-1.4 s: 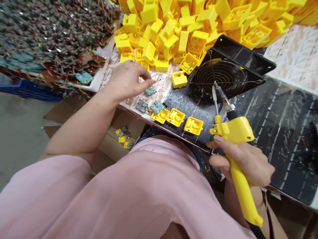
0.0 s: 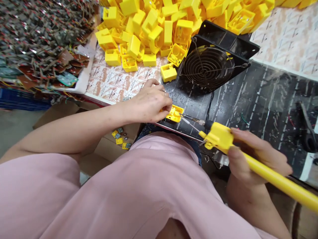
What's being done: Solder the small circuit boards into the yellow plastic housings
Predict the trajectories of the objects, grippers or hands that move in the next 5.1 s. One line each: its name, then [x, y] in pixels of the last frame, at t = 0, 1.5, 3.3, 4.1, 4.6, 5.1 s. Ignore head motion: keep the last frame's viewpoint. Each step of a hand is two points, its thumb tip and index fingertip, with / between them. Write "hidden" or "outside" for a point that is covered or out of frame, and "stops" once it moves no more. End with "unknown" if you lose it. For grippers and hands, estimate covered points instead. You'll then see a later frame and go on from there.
yellow soldering gun: [224, 141] hidden [217, 133] [239, 133] [260, 134] [257, 130]
yellow plastic housing: [175, 114] [175, 114] [175, 114] [146, 108] [128, 135] [128, 135]
yellow plastic housing: [168, 72] [168, 72] [168, 72] [168, 72] [175, 73] [168, 84]
yellow plastic housing: [177, 55] [177, 55] [177, 55] [177, 55] [181, 54] [171, 94]
left hand: [167, 109]/[164, 113] [166, 112]/[163, 114] [169, 107]/[172, 109] [133, 117]/[138, 107] [175, 77]/[186, 52] [165, 101]/[176, 93]

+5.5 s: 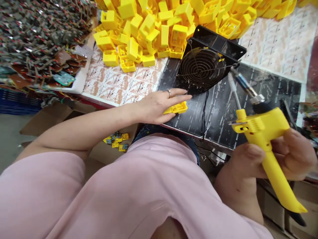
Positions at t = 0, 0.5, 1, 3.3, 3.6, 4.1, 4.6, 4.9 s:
yellow soldering gun: [263, 130] [198, 104] [194, 98] [177, 96] stops
yellow plastic housing: [160, 93] [151, 106] [157, 110] [165, 104] stops
small green circuit board: hidden hidden hidden hidden [105, 60] [118, 88] stops
left hand: [172, 112]/[189, 101] [150, 92]/[160, 83] [153, 110]/[169, 104] outside [110, 51]/[108, 58] [102, 28]/[100, 10] [95, 17]/[93, 3] outside
right hand: [248, 147]/[292, 137] [179, 124]/[181, 114] [179, 117]/[177, 107] [165, 111]/[164, 100] stops

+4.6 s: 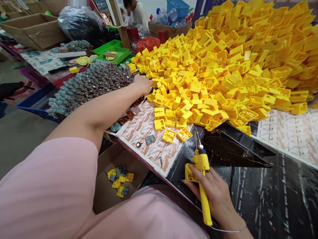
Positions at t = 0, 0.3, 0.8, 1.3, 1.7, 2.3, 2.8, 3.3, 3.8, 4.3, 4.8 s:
yellow soldering gun: [202, 165] [202, 165] [202, 165] [202, 164] [202, 164] [201, 164] [201, 163] [200, 162] [205, 160] [236, 187] hidden
yellow plastic housing: hidden hidden hidden hidden hidden hidden hidden hidden hidden [210, 184] [217, 187]
small green circuit board: hidden hidden hidden hidden hidden hidden hidden hidden [167, 148] [172, 163] [170, 174]
bunch of wired circuit boards: hidden hidden [139, 70] [146, 127] stops
bunch of wired circuit boards: hidden hidden hidden hidden hidden [140, 75] [150, 111] stops
left hand: [150, 92]/[151, 85] [143, 84]/[150, 77] [145, 73]/[147, 62] [152, 101]/[157, 89] [152, 96]/[155, 89] [146, 73]/[145, 69] [149, 84]/[150, 79] [151, 66]/[149, 66] [180, 143]/[182, 141] [184, 160]/[185, 161] [190, 164]/[189, 165]
right hand: [188, 177]/[189, 166] [187, 178]/[190, 167] [187, 176]/[190, 165] [187, 177]/[190, 165] [188, 176]/[191, 166] [187, 176]/[190, 165] [187, 175]/[189, 166] [187, 175]/[189, 166] [188, 175]/[192, 163] [209, 202]/[215, 185] unknown

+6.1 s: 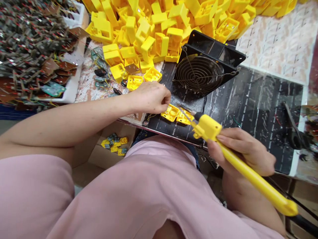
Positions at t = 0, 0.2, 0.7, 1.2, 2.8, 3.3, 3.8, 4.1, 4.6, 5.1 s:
yellow soldering gun: [212, 131] [209, 131] [212, 133] [204, 137] hidden [211, 117] [177, 98] [174, 96] [191, 110] [223, 130]
yellow plastic housing: [170, 113] [170, 113] [170, 113] [170, 113] [154, 120] hidden hidden hidden hidden hidden
yellow plastic housing: [135, 82] [135, 82] [135, 82] [135, 82] [135, 82] [147, 94] [159, 105] [163, 109] [164, 117] [164, 117]
left hand: [163, 104]/[163, 105] [163, 104]/[163, 105] [164, 104]/[165, 104] [160, 110]/[161, 111] [153, 126]/[161, 117] [160, 107]/[155, 106] [131, 70]/[127, 65] [135, 68]/[133, 59] [128, 107]/[139, 104] [149, 108]/[150, 111]
right hand: [202, 136]/[212, 140] [206, 137]/[216, 136] [205, 138]/[218, 137] [199, 143]/[211, 146] unknown

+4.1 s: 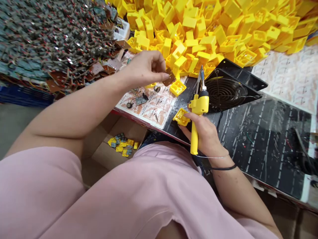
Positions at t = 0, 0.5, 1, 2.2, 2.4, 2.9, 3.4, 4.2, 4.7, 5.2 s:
yellow soldering gun: [199, 107] [216, 121] [248, 142] [224, 141] [227, 141] [223, 139] [220, 150] [220, 149] hidden hidden
yellow plastic housing: [182, 117] [183, 124] [183, 124] [183, 124] [183, 124] [183, 124] [183, 124] [183, 124] [183, 123] [166, 127]
small green circuit board: hidden [159, 118] hidden hidden hidden [169, 122] hidden hidden hidden [157, 125]
left hand: [168, 79]/[165, 72] [155, 110]/[163, 109] [172, 114]/[171, 117] [177, 118]/[175, 118] [178, 118]/[176, 117] [172, 115]/[171, 115] [175, 123]/[174, 123] [173, 124]/[173, 125] [173, 124]/[174, 122] [166, 133]/[176, 122]
right hand: [181, 124]/[183, 114] [190, 132]/[194, 128] [267, 169]/[281, 133] [223, 148]/[228, 150] [223, 147]/[230, 146] [219, 146]/[235, 139] [217, 156]/[225, 158] [223, 157]/[226, 161] unknown

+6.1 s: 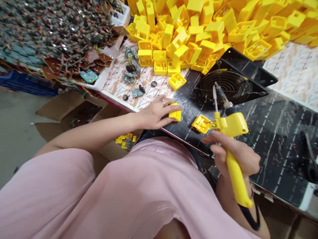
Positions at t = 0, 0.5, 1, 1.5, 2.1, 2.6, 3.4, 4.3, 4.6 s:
yellow soldering gun: [231, 128] [198, 109] [198, 107] [186, 101] [192, 104] [194, 114] [197, 133] [195, 134] [206, 135]
small green circuit board: [137, 93] [137, 93] [140, 91] [157, 109] [161, 105] [157, 120] hidden hidden hidden
left hand: [173, 117]/[181, 108] [174, 123]/[180, 106] [141, 95]/[133, 92] [158, 112]/[156, 102] [164, 96]/[168, 100] [164, 112]/[166, 115] [166, 109]/[165, 110] stops
right hand: [206, 142]/[205, 134] [180, 126]/[181, 121] [176, 127]/[180, 117] [167, 122]/[170, 112] [175, 125]/[180, 110] unknown

